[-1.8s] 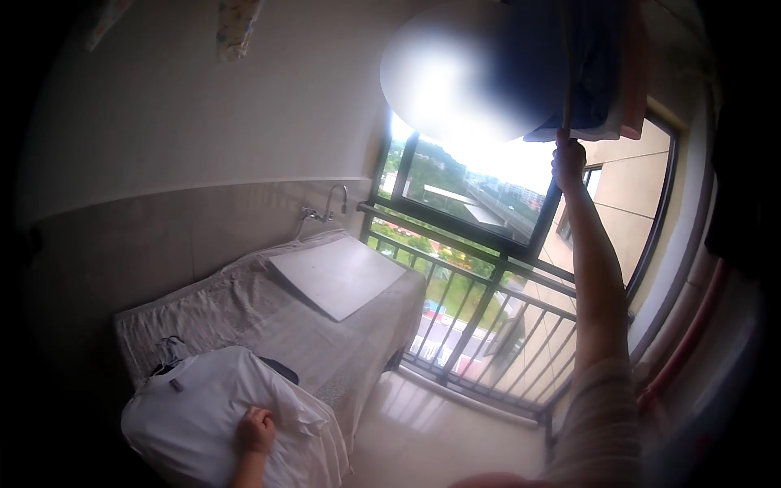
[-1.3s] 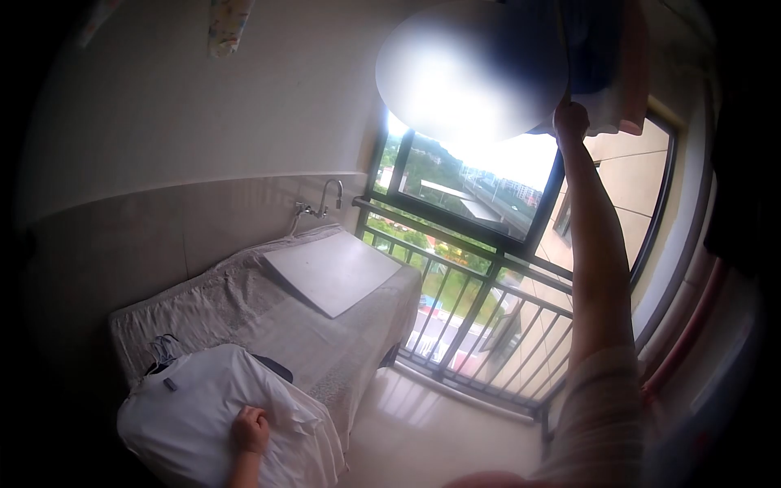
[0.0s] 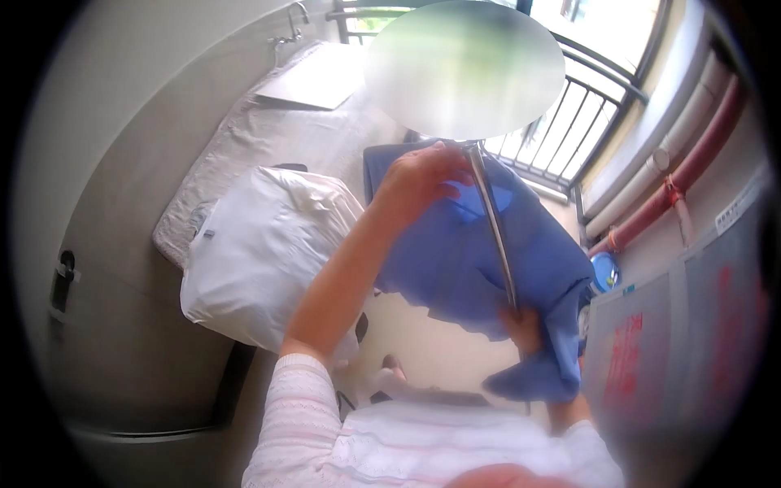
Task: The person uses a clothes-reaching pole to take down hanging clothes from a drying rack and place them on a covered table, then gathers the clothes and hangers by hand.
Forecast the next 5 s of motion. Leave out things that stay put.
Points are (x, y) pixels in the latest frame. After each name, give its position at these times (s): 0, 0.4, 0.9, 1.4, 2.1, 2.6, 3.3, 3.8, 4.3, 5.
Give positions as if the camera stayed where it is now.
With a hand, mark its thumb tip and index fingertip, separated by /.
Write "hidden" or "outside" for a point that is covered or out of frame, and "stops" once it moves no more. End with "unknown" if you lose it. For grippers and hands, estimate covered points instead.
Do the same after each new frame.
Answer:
metal clothes-reaching pole: (500, 250) (507, 360) (564, 436) (507, 393) (472, 392) (440, 305) (520, 115) outside hidden hidden
blue shirt on a hanger: (476, 244) (492, 288) (453, 326) (243, 293) (292, 254) (269, 255) stops
left hand: (440, 147)/(463, 152) (448, 177)/(468, 166) (440, 221)/(448, 210) (174, 190)/(186, 191) (195, 215)/(194, 213) (450, 337)/(463, 327) outside (393, 172)/(405, 148) (326, 204)/(332, 197) (322, 201)/(327, 196)
right hand: (500, 312)/(510, 322) (521, 397)/(529, 399) (553, 443)/(560, 440) (510, 417)/(513, 419) (463, 419)/(471, 428) (450, 370)/(457, 379) (486, 361)/(486, 368) outside/(554, 12) outside outside

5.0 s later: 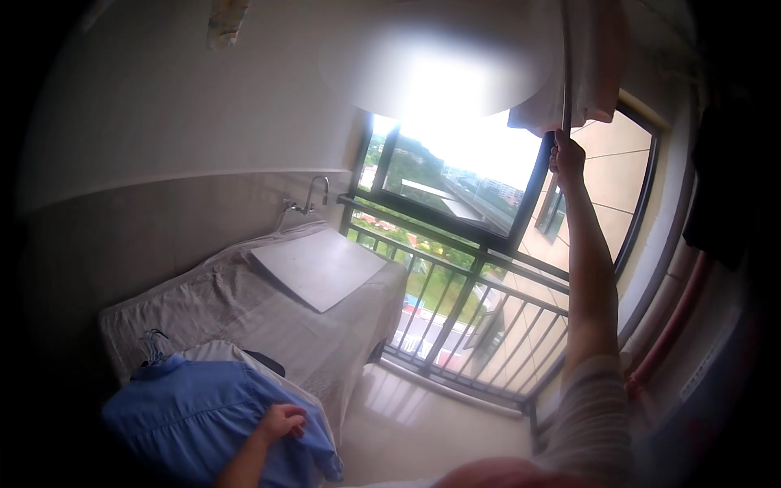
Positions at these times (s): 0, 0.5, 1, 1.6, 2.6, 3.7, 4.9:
metal clothes-reaching pole: (567, 79) (559, 75) (560, 256) (592, 434) outside outside (376, 469)
white printed T-shirt on a hanger: (543, 73) (538, 64) (549, 270) (515, 458) outside (200, 463) (203, 426)
left hand: (301, 419)/(306, 414) (301, 419)/(306, 415) (326, 346)/(309, 309) (430, 449)/(440, 432) outside/(518, 475) (158, 348)/(156, 352) (296, 457)/(300, 445)
right hand: (558, 131)/(557, 145) (545, 128)/(545, 147) (516, 312)/(517, 342) outside unknown

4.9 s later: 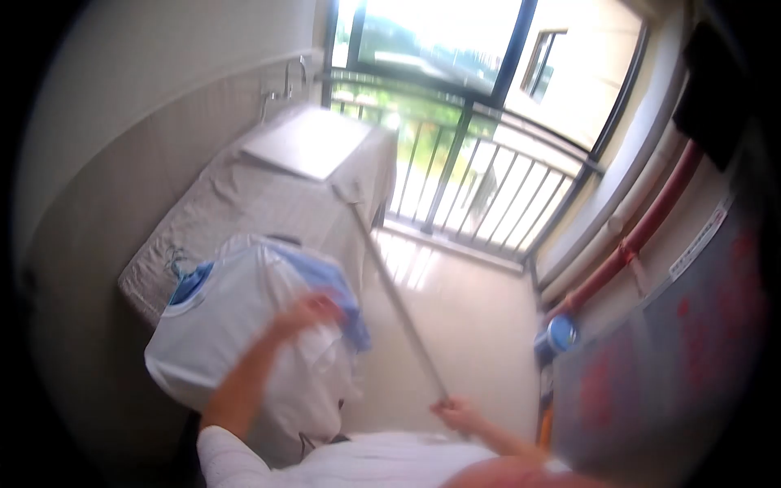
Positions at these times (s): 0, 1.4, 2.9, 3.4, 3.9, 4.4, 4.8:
metal clothes-reaching pole: (403, 315) outside (572, 36) (584, 192) (578, 263) (540, 265) (531, 296)
pink V-neck shirt on a hanger: outside outside (560, 49) (541, 200) (541, 263) (540, 290) (522, 303)
left hand: (332, 314)/(332, 303) (348, 240)/(349, 235) (345, 246)/(346, 244) (464, 133)/(465, 136) (466, 218)/(457, 213) (525, 184)/(527, 186) (515, 173)/(519, 172)
right hand: (432, 408)/(437, 414) (533, 46)/(530, 61) (546, 71)/(546, 84) (524, 293)/(526, 304) (542, 355)/(544, 361) (534, 390)/(536, 397) (536, 405)/(541, 411)

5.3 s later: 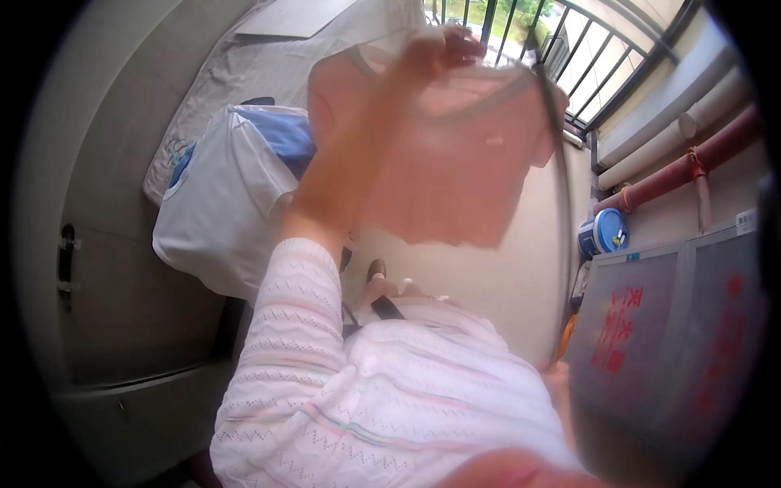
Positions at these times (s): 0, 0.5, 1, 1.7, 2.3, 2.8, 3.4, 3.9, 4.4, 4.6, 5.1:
metal clothes-reaching pole: (571, 207) (610, 230) (492, 205) (392, 150) (609, 75) hidden hidden hidden hidden hidden hidden
pink V-neck shirt on a hanger: (439, 159) (409, 222) (264, 195) (233, 215) stops
left hand: (448, 26)/(469, 33) (340, 91)/(352, 102) (155, 121)/(161, 125) (285, 152)/(293, 146) (628, 83)/(629, 90) (634, 95)/(643, 102) (583, 110)/(584, 115) (580, 110)/(579, 114) (579, 119)/(578, 122) (575, 122)/(574, 125) unknown
right hand: (537, 361)/(541, 374) (547, 322)/(547, 336) (453, 309)/(455, 324) (378, 294)/(380, 305) (510, 327)/(506, 338) (747, 166)/(738, 181) unknown

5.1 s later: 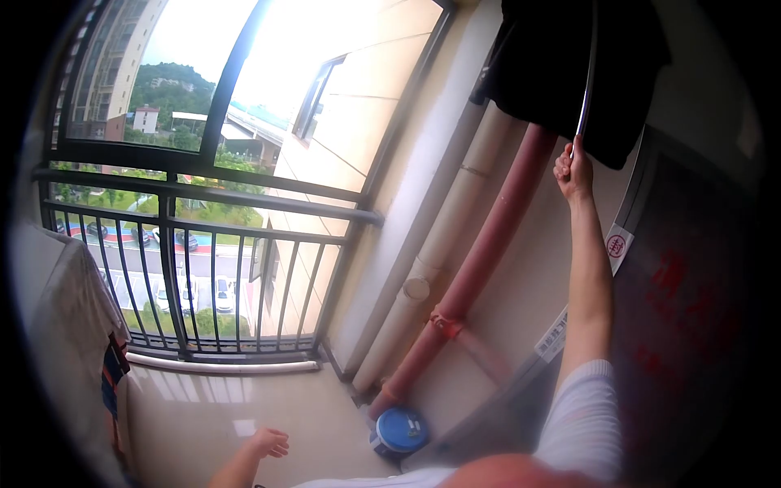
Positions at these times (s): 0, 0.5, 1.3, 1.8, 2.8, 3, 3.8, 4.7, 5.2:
metal clothes-reaching pole: (591, 76) (593, 70) (467, 293) (496, 383) (533, 437) (512, 441) outside outside outside
black T-shirt on a hanger: (576, 67) (595, 64) (331, 280) (230, 344) outside outside hidden outside outside
right hand: (580, 137)/(569, 150) (585, 121)/(579, 143) (429, 434)/(429, 446) outside outside outside outside outside outside

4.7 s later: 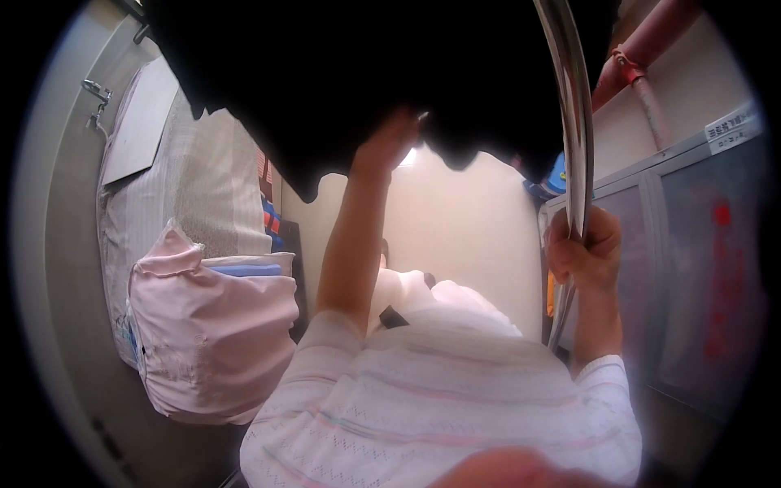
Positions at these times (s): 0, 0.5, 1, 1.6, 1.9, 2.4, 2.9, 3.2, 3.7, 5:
metal clothes-reaching pole: (577, 140) (583, 154) (565, 165) (484, 287) (464, 319) (491, 301) (496, 293) (483, 314) (386, 284) hidden
black T-shirt on a hanger: (378, 67) (435, 99) (425, 148) (346, 272) (315, 291) (338, 276) (327, 264) (317, 271) (246, 220) hidden
left hand: (380, 97)/(399, 79) (419, 148)/(420, 140) (370, 210)/(382, 199) (289, 324)/(303, 321) (273, 343)/(283, 346) (294, 335)/(296, 345) (273, 317)/(269, 321) (256, 298)/(272, 302) (262, 304)/(266, 287) unknown
right hand: (555, 248)/(557, 242) (564, 235)/(566, 235) (554, 237)/(551, 234) (470, 345)/(469, 341) (453, 370)/(454, 367) (477, 358)/(475, 354) (481, 357)/(481, 353) (468, 369)/(470, 364) (417, 377)/(422, 372) (209, 429)/(222, 435)

